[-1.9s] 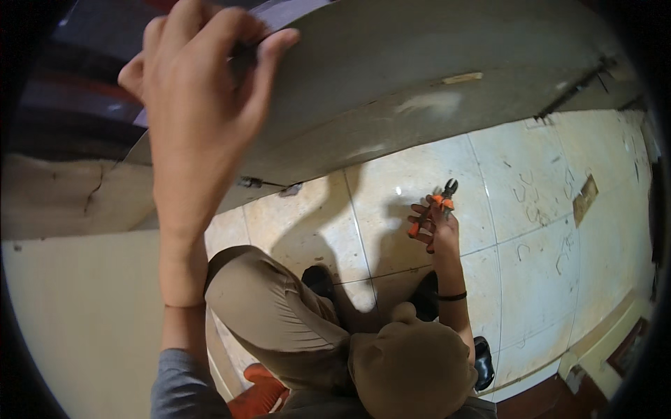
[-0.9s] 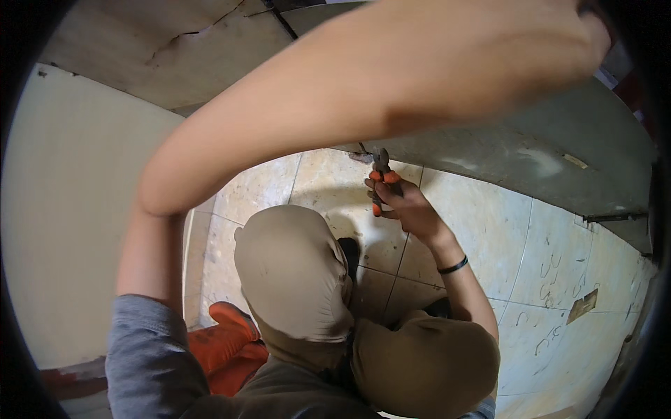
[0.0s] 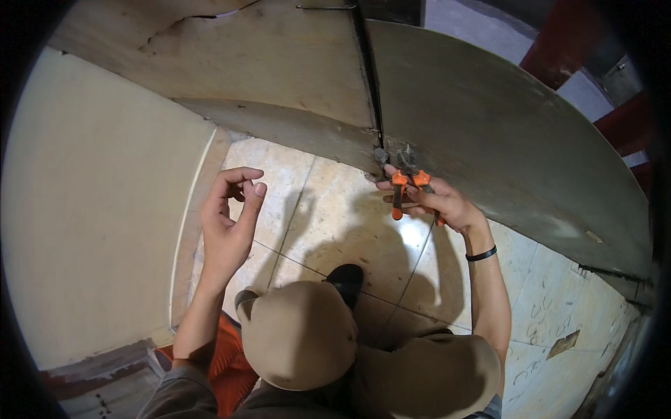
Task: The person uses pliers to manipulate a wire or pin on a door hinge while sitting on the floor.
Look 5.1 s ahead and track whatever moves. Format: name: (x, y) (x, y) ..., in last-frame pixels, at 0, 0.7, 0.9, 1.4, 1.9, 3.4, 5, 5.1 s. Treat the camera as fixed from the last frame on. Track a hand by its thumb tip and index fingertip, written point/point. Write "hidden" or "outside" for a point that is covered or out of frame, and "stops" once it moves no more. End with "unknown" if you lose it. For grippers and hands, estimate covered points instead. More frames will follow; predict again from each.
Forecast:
orange-handled cutting pliers: (411, 184) (415, 178) (413, 179) (418, 176) (418, 178) (524, 330) (516, 356) (516, 355)
left hand: (261, 186)/(257, 176) (295, 205)/(294, 196) (327, 211)/(327, 201) (383, 182)/(379, 168) (399, 173)/(391, 145) (279, 124)/(289, 96) unknown
right hand: (411, 187)/(390, 169) (395, 192)/(388, 190) (385, 190)/(400, 201) (388, 179)/(406, 194) (392, 181)/(393, 192) (527, 326)/(523, 318) (516, 359)/(517, 348) (516, 360)/(516, 348)

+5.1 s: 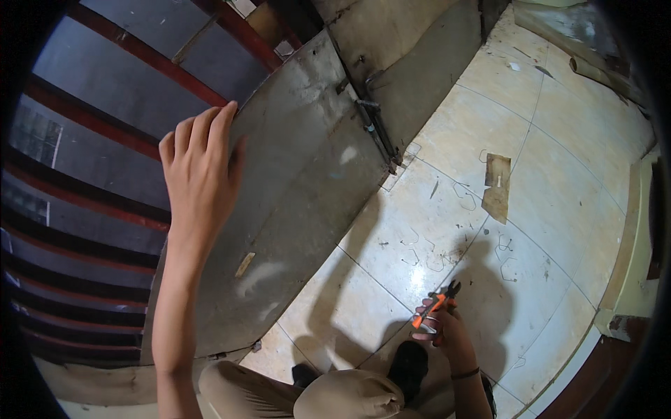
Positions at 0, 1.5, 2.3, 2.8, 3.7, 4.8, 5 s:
orange-handled cutting pliers: (438, 305) (391, 200) (382, 141) (387, 138) (373, 146) (375, 146) (380, 151)
left hand: (234, 141)/(232, 106) (195, 215)/(177, 187) (233, 367)/(202, 352) (213, 354)/(182, 341) (161, 179)/(137, 142) (160, 241)/(113, 202) (163, 265)/(124, 232)
right hand: (435, 312)/(434, 299) (383, 197)/(378, 202) (376, 141)/(384, 152) (371, 137)/(381, 145) (359, 147)/(373, 161) (366, 150)/(374, 155) (365, 150)/(369, 162)

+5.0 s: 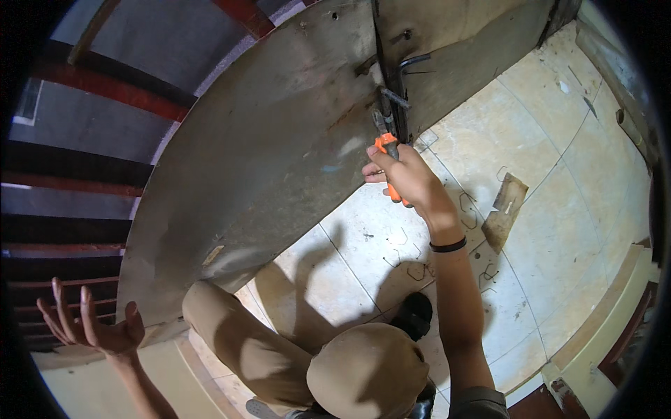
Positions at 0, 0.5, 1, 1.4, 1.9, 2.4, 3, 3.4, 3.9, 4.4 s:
orange-handled cutting pliers: (389, 151) (395, 144) (401, 141) (392, 132) (397, 143) (380, 146) (363, 148) (360, 142) (350, 158) (397, 262)
left hand: (122, 299)/(76, 280) (154, 297)/(119, 282) (177, 324)/(156, 318) (172, 334)/(150, 330) (171, 341)/(150, 338) (164, 343)/(143, 340) (149, 287)/(116, 276) (102, 164)/(62, 98) (112, 204)/(57, 114) (125, 262)/(80, 218)
right hand: (370, 147)/(372, 157) (378, 138)/(388, 153) (383, 141)/(398, 163) (382, 140)/(397, 141) (374, 135)/(382, 152) (361, 131)/(369, 148) (351, 144)/(352, 158) (350, 150)/(358, 155) (340, 158)/(339, 172) (393, 250)/(383, 252)

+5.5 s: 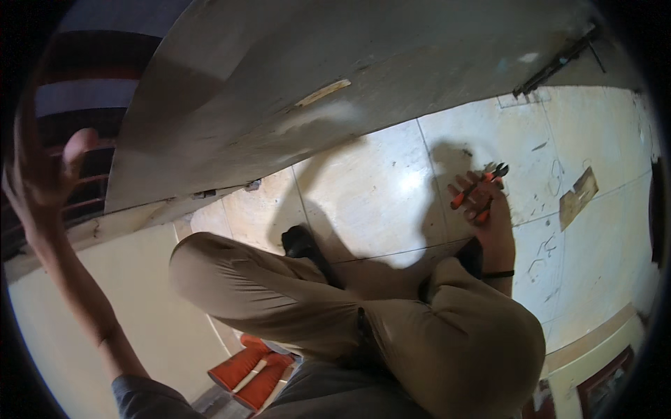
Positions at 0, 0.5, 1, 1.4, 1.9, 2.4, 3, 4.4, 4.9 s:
orange-handled cutting pliers: (481, 186) (477, 231) (420, 223) (435, 257) (368, 178) (361, 164) (364, 162) (419, 247) (354, 172)
right hand: (480, 184)/(469, 175) (476, 219)/(467, 203) (416, 220)/(406, 214) (429, 254)/(426, 246) (358, 181)/(355, 179) (362, 168)/(340, 168) (368, 161)/(355, 155) (408, 242)/(412, 248) (348, 177)/(348, 177)

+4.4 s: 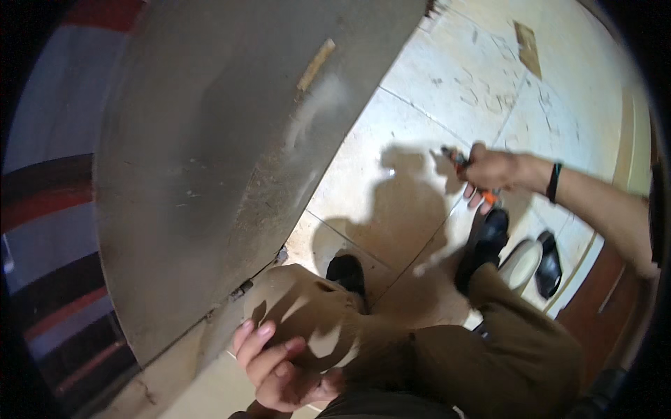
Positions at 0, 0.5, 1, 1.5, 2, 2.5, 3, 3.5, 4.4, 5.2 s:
orange-handled cutting pliers: (468, 172) (362, 167) (360, 160) (361, 158) (363, 157) (357, 161) (353, 162) (358, 154) (357, 160) (341, 169)
left hand: (341, 383)/(269, 374) (301, 391)/(232, 376) (215, 341)/(253, 289) (346, 159)/(376, 160) (332, 150)/(369, 153) (339, 150)/(363, 149) (337, 164)/(357, 158) (310, 257)/(316, 226) outside/(199, 377) (250, 390)/(214, 365)
right hand: (457, 175)/(463, 179) (360, 175)/(360, 178) (358, 167)/(355, 167) (360, 164)/(361, 166) (357, 156)/(364, 164) (347, 175)/(357, 180) (352, 177)/(361, 181) (365, 169)/(374, 169) (348, 174)/(364, 171) (330, 159)/(339, 170)

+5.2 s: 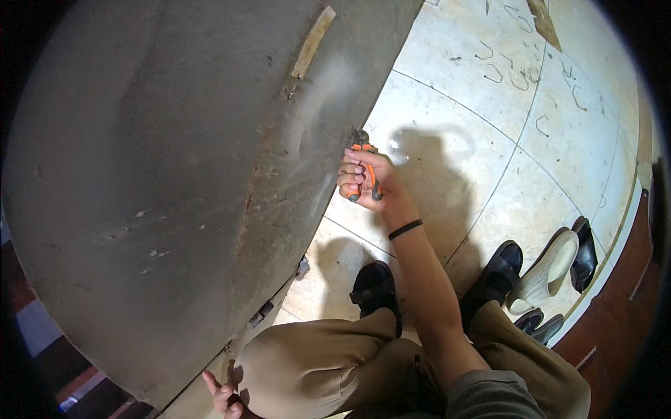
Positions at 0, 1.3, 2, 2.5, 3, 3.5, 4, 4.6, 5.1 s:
orange-handled cutting pliers: (363, 162) (398, 156) (371, 174) (356, 175) (356, 168) (358, 169) (356, 168) (362, 163) (378, 190)
left hand: outside/(228, 404) outside/(236, 395) outside/(204, 389) outside/(208, 364) outside/(210, 353) outside/(216, 344) outside/(224, 363) outside/(230, 391) outside/(240, 401)
right hand: (349, 151)/(361, 164) (405, 142)/(386, 149) (358, 168)/(359, 181) (349, 176)/(347, 186) (352, 167)/(351, 181) (350, 165)/(346, 178) (338, 173)/(350, 186) (345, 155)/(357, 171) (357, 188)/(365, 197)

